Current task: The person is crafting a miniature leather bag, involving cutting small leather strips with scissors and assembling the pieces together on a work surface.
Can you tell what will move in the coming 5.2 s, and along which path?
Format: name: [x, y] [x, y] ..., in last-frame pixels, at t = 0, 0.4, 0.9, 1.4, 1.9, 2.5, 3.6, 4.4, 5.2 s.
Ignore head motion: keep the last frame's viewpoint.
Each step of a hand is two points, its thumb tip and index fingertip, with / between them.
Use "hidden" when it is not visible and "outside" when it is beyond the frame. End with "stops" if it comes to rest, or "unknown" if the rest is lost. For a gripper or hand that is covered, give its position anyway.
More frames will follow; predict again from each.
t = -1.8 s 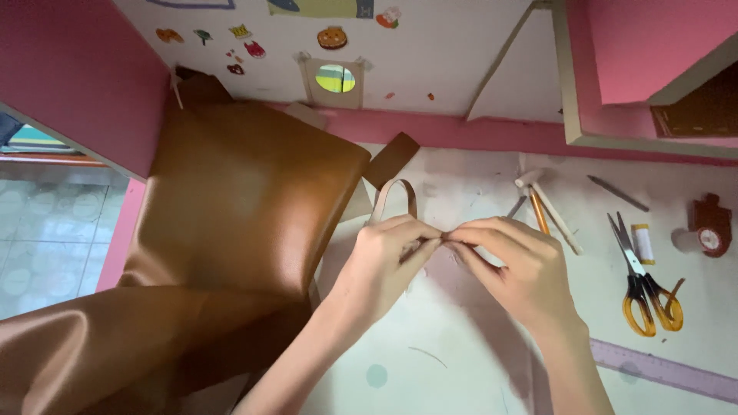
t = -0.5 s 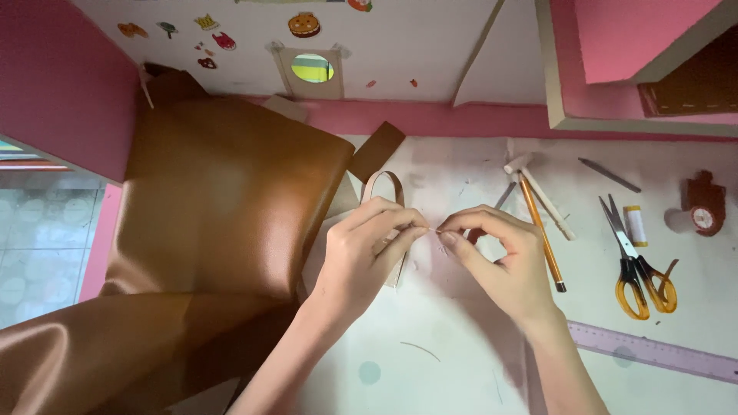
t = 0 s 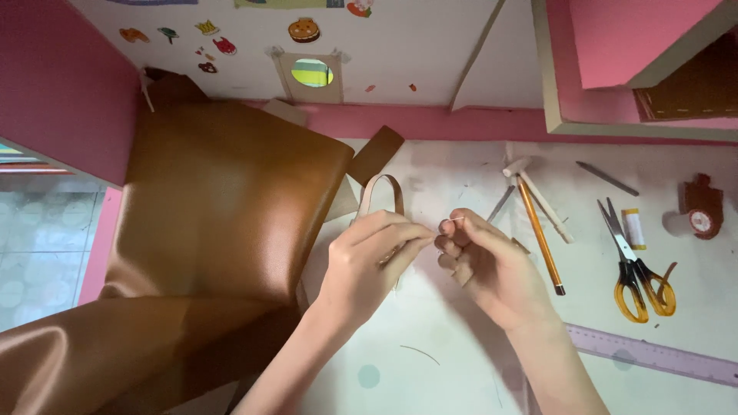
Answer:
needle with white thread: [441, 231] [430, 228] [424, 229] [429, 230] [436, 229] [426, 226] [436, 232] stops
right hand: [464, 223]/[456, 227] [438, 232]/[433, 232] [436, 235]/[425, 234] [437, 241]/[428, 238] [447, 225]/[442, 231] [455, 226]/[450, 221] [451, 234]/[443, 240] [448, 224]/[447, 225] [454, 225]/[450, 232]

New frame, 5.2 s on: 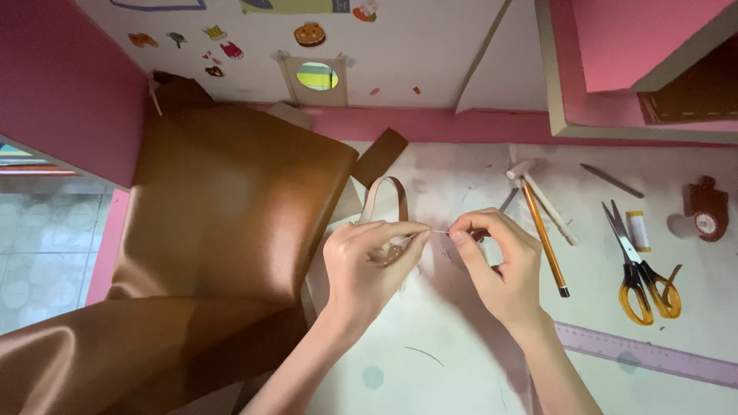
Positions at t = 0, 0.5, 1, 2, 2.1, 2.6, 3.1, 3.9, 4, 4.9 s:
left hand: [418, 240]/[424, 235] [419, 234]/[423, 229] [427, 239]/[433, 234] [422, 238]/[427, 233] [420, 240]/[426, 233] [421, 242]/[427, 239] [423, 244]/[427, 241] [444, 244]/[449, 241] [438, 244]/[441, 243] [433, 239]/[437, 235]
right hand: [458, 230]/[453, 236] [467, 214]/[457, 220] [445, 234]/[442, 237] [443, 228]/[438, 233] [441, 230]/[436, 233] [440, 230]/[436, 230] [446, 241]/[446, 239] [453, 239]/[449, 244] [470, 237]/[464, 243] [468, 226]/[465, 232]

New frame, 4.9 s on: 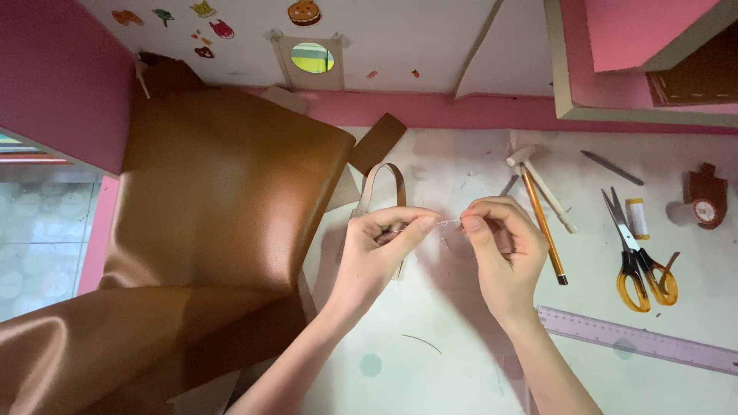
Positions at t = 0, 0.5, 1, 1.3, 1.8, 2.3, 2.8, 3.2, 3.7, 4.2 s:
needle with white thread: [445, 222] [444, 226] [431, 225] [435, 223] [442, 219] [443, 238] [440, 220] [442, 223] [439, 221] [435, 217]
left hand: [433, 225]/[438, 222] [438, 237]/[438, 227] [431, 236]/[433, 227] [427, 235]/[431, 227] [418, 224]/[425, 217] [436, 237]/[438, 231] [430, 234]/[431, 227] [433, 234]/[441, 232] [430, 223]/[438, 224] [428, 228]/[432, 227]
right hand: [469, 213]/[466, 219] [473, 213]/[471, 217] [461, 223]/[456, 218] [448, 220]/[445, 220] [474, 212]/[474, 221] [457, 236]/[461, 245] [472, 221]/[472, 224] [444, 228]/[447, 229] [456, 219]/[451, 221] [449, 226]/[447, 219]

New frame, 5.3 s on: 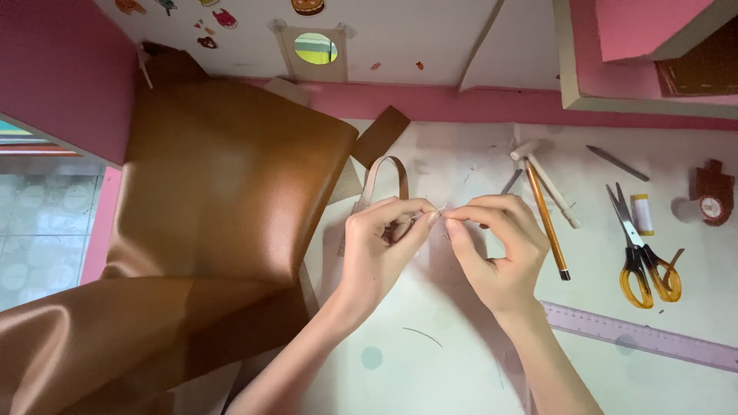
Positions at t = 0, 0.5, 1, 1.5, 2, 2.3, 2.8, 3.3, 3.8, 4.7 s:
orange-and-black scissors: [635, 242] [635, 242] [635, 242] [635, 242] [635, 242] [635, 242] [635, 242] [640, 243] [639, 263] [470, 276]
needle with white thread: [439, 213] [444, 216] [439, 211] [447, 210] [449, 209] [450, 209] [457, 222] [445, 216] [444, 213] [447, 235]
left hand: [429, 219]/[436, 217] [435, 223]/[440, 224] [429, 218]/[433, 216] [431, 220]/[435, 215] [428, 220]/[433, 214] [440, 226]/[439, 211] [446, 232]/[446, 228] [435, 222]/[437, 229] [431, 219]/[432, 227] [440, 231]/[441, 238]
right hand: [449, 214]/[451, 217] [450, 212]/[450, 214] [452, 212]/[456, 201] [470, 201]/[467, 201] [491, 196]/[486, 197] [486, 198]/[482, 201] [474, 212]/[469, 220] [649, 263]/[652, 245] [638, 297]/[648, 298] [449, 326]/[474, 307]

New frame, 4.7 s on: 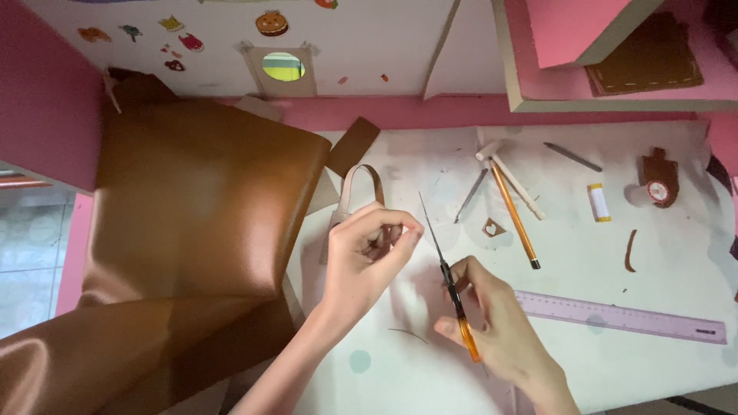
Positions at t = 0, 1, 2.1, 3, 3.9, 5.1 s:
orange-and-black scissors: [446, 271] [465, 269] [479, 269] [463, 274] [616, 189] [616, 189]
needle with white thread: [422, 234] [428, 229] [425, 230] [423, 229] hidden [366, 214]
left hand: [415, 231]/[417, 238] [419, 231]/[423, 236] [419, 228]/[421, 239] [419, 229]/[420, 240] [459, 294]/[465, 304] [371, 228]/[373, 221]
right hand: [432, 322]/[455, 302] [447, 310]/[484, 297] [454, 296]/[484, 301] [441, 303]/[474, 307] [453, 263]/[405, 298] [406, 230]/[437, 229]

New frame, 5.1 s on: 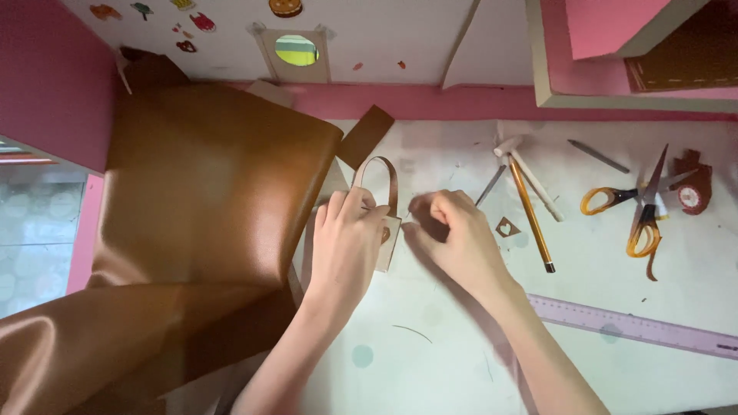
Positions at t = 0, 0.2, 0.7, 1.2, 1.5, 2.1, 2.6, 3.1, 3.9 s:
miniature leather bag with strap: [381, 231] [382, 231] [387, 229] [394, 228] [394, 224] [399, 229] [395, 228] [377, 225] [373, 223]
left hand: [377, 224]/[380, 217] [380, 223]/[384, 221] [394, 218]/[390, 212] [402, 215]/[406, 215] [403, 218]/[406, 218] [409, 219]/[411, 214] [407, 223]/[410, 224] [388, 209]/[387, 207] [393, 211]/[394, 204]
right hand: [413, 228]/[446, 228] [403, 229]/[439, 231] [402, 222]/[444, 228] [422, 217]/[469, 238] [423, 217]/[470, 237] [423, 219]/[470, 235] [433, 219]/[478, 238] [452, 201]/[435, 181] [424, 215]/[409, 204]

